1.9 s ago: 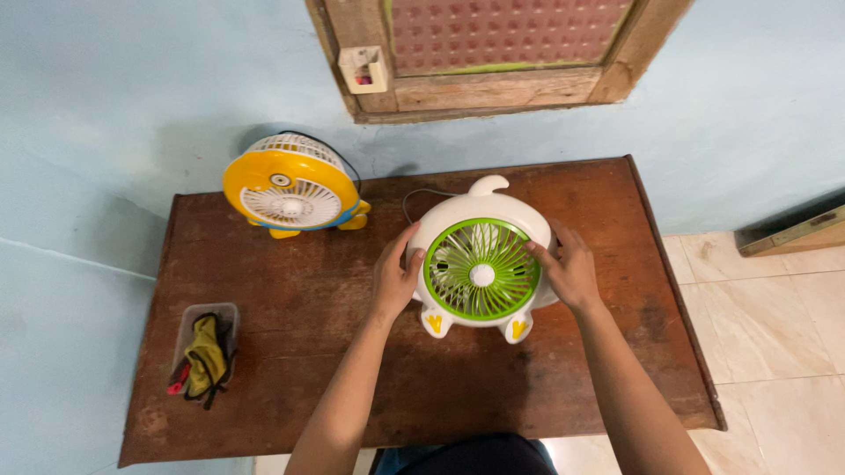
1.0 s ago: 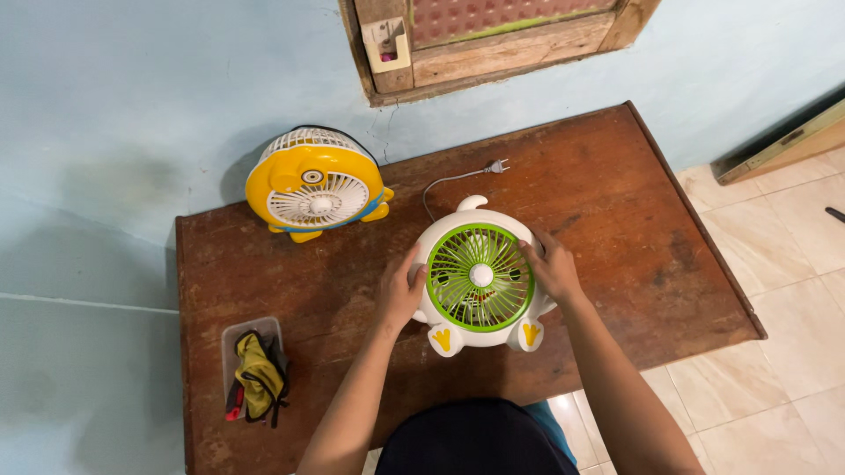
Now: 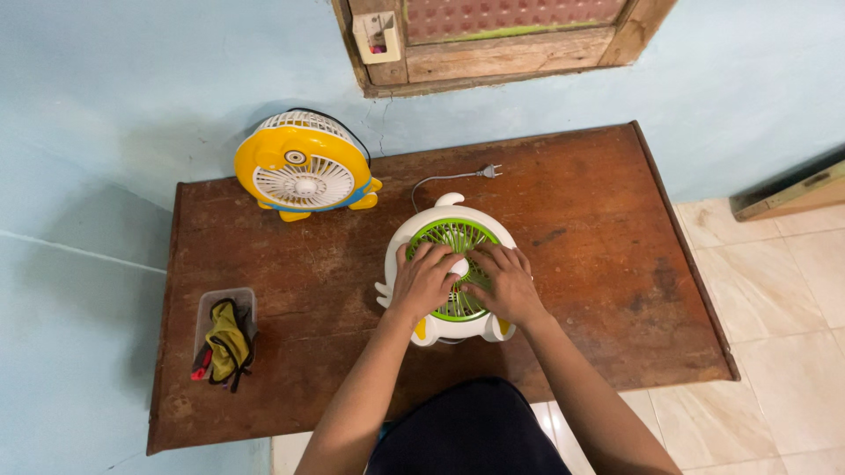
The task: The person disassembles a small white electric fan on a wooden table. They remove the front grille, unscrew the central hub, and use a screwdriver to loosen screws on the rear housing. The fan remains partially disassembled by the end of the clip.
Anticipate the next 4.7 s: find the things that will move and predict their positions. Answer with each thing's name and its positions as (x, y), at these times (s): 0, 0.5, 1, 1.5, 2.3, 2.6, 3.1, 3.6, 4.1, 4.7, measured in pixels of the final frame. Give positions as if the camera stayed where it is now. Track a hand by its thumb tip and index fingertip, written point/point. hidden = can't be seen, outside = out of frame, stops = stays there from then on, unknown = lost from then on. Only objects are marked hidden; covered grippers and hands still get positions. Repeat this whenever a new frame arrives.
left hand: (457, 278)/(461, 257) (462, 275)/(453, 254) (443, 284)/(431, 253) (436, 290)/(427, 258) (448, 314)/(434, 265) (447, 314)/(433, 263) (445, 313)/(434, 263) (446, 312)/(434, 261) (449, 286)/(464, 265) (465, 272)/(462, 253)
right hand: (463, 289)/(472, 252) (460, 288)/(472, 251) (451, 273)/(459, 251) (453, 280)/(453, 255) (452, 282)/(455, 262) (457, 287)/(447, 263) (447, 282)/(455, 260) (465, 285)/(445, 264) (466, 295)/(469, 248) (469, 296)/(473, 249)

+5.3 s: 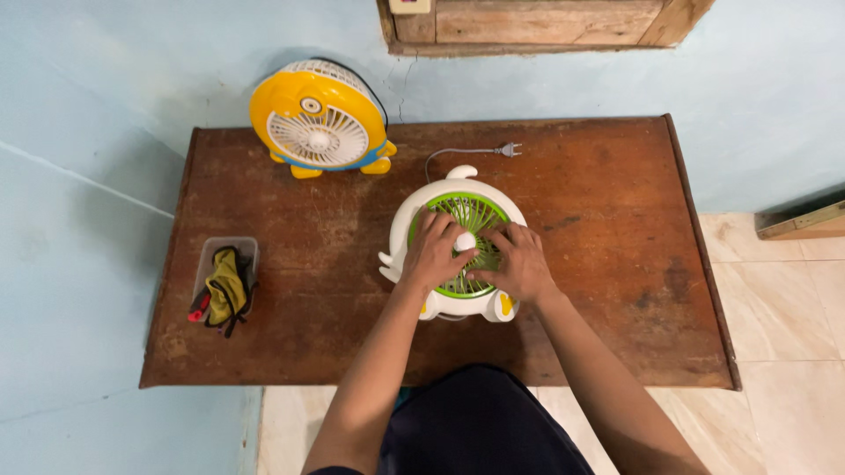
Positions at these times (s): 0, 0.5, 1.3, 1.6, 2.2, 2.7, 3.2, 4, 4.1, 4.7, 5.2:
left hand: (474, 254)/(465, 232) (471, 254)/(472, 231) (441, 277)/(435, 229) (438, 274)/(437, 229) (436, 272)/(442, 234) (434, 276)/(441, 238) (437, 274)/(443, 237) (455, 252)/(459, 225) (457, 252)/(461, 218) (468, 249)/(468, 226) (469, 248)/(474, 224)
right hand: (471, 278)/(482, 232) (467, 277)/(485, 234) (455, 247)/(470, 226) (461, 252)/(463, 226) (456, 252)/(462, 227) (463, 260)/(462, 227) (465, 259)/(455, 233) (467, 250)/(460, 226) (469, 251)/(457, 229) (481, 248)/(487, 229) (485, 252)/(489, 232)

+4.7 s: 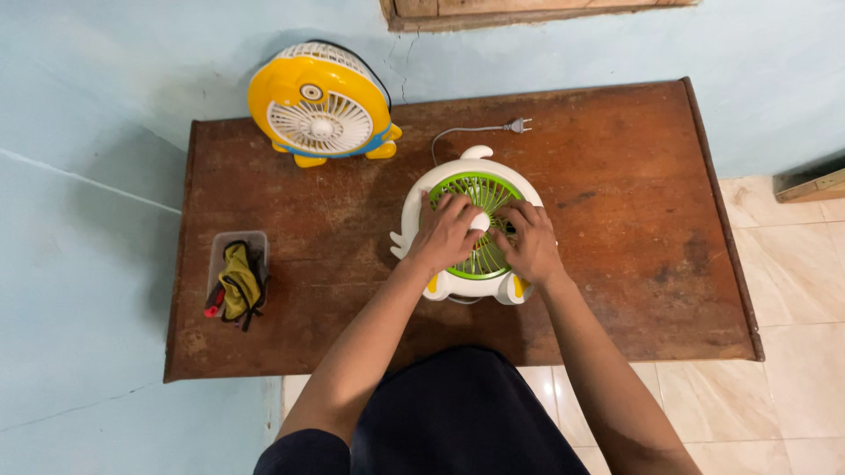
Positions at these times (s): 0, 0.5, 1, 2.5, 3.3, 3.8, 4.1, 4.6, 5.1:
small white hub cap: (479, 222) (481, 223) (480, 221) (483, 223) (450, 251) (356, 289) (301, 287) (280, 279) (266, 277)
yellow and black cloth: (240, 280) (240, 280) (240, 280) (240, 280) (240, 280) (240, 280) (245, 272) (222, 275) (171, 283)
left hand: (480, 235)/(479, 212) (481, 235)/(486, 209) (490, 224)/(474, 197) (467, 249)/(473, 216) (447, 252)/(444, 233) (332, 285)/(331, 279) (287, 295)/(268, 270) (228, 276)/(220, 273) (169, 287)/(157, 282)
right hand: (494, 234)/(499, 214) (499, 238)/(502, 217) (500, 238)/(501, 217) (477, 246)/(488, 206) (464, 239)/(455, 239) (368, 285)/(362, 273) (315, 282)/(315, 275) (297, 275)/(301, 267) (281, 276)/(289, 265)

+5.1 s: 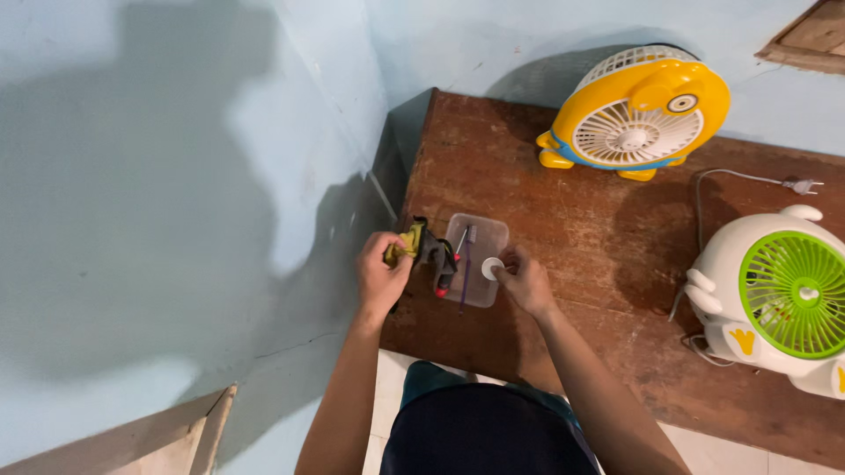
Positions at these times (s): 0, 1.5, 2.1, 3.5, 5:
white electric fan: (786, 298) (786, 298) (786, 298) (785, 275) (788, 279)
green round fan grille: (800, 294) (800, 294) (800, 294) (795, 277) (799, 280)
yellow and black cloth: (416, 251) (433, 287) stops
left hand: (404, 252)/(397, 245) (658, 307)/(667, 296) (759, 295)/(755, 259) (744, 313)/(788, 254) (731, 304)/(768, 261)
right hand: (495, 268)/(502, 258) (699, 319)/(703, 301) (805, 309)/(830, 271) (789, 322)/(807, 267) (773, 343)/(774, 332)

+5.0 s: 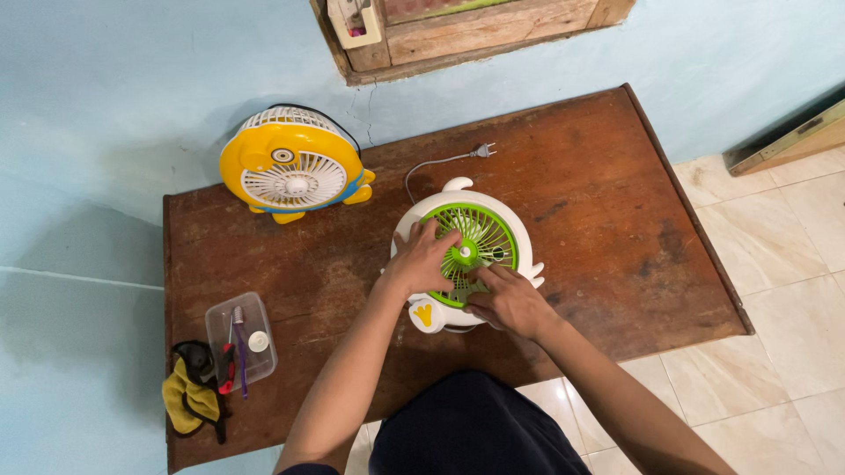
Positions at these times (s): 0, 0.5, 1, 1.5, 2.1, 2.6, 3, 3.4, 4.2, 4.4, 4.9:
left hand: (445, 291)/(456, 244) (446, 292)/(439, 285) (427, 286)/(414, 266) (426, 271)/(404, 249) (426, 261)/(417, 259) (431, 257)/(414, 264) (429, 256)/(414, 263) (428, 258)/(415, 262) (431, 248)/(419, 258) (426, 252)/(418, 257) (417, 249)/(417, 250)
right hand: (469, 314)/(471, 303) (471, 305)/(471, 293) (461, 301)/(463, 292) (461, 305)/(462, 298) (470, 254)/(477, 236) (470, 256)/(478, 249) (467, 254)/(476, 247) (470, 254)/(476, 251) (469, 253)/(472, 244) (469, 256)/(480, 243) (504, 229)/(506, 223)

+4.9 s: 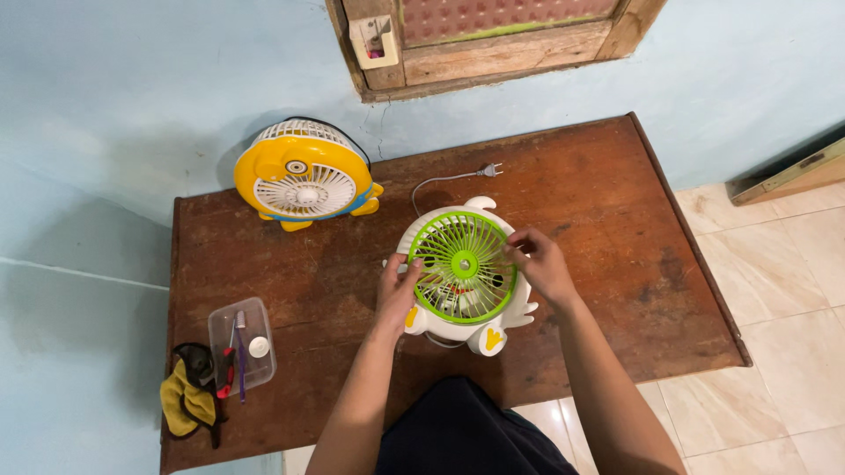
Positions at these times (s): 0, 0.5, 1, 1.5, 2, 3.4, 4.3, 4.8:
green round fan grille: (462, 267) (432, 271) (332, 325) (247, 314) (219, 267) (224, 259) stops
red and black screwdriver: (226, 368) (226, 368) (226, 368) (226, 368) (226, 368) (233, 339) (294, 325) (459, 324)
left hand: (419, 263)/(419, 264) (378, 284)/(380, 277) (296, 365)/(287, 348) (217, 346)/(213, 328) (201, 294)/(193, 281) (247, 352)/(245, 331) (283, 318)/(273, 294) (393, 310)/(402, 305)
right hand: (505, 248)/(507, 242) (484, 274)/(478, 261) (392, 323)/(388, 294) (307, 309)/(308, 287) (274, 268)/(283, 250) (276, 341)/(274, 333) (308, 336)/(310, 324) (470, 332)/(477, 319)

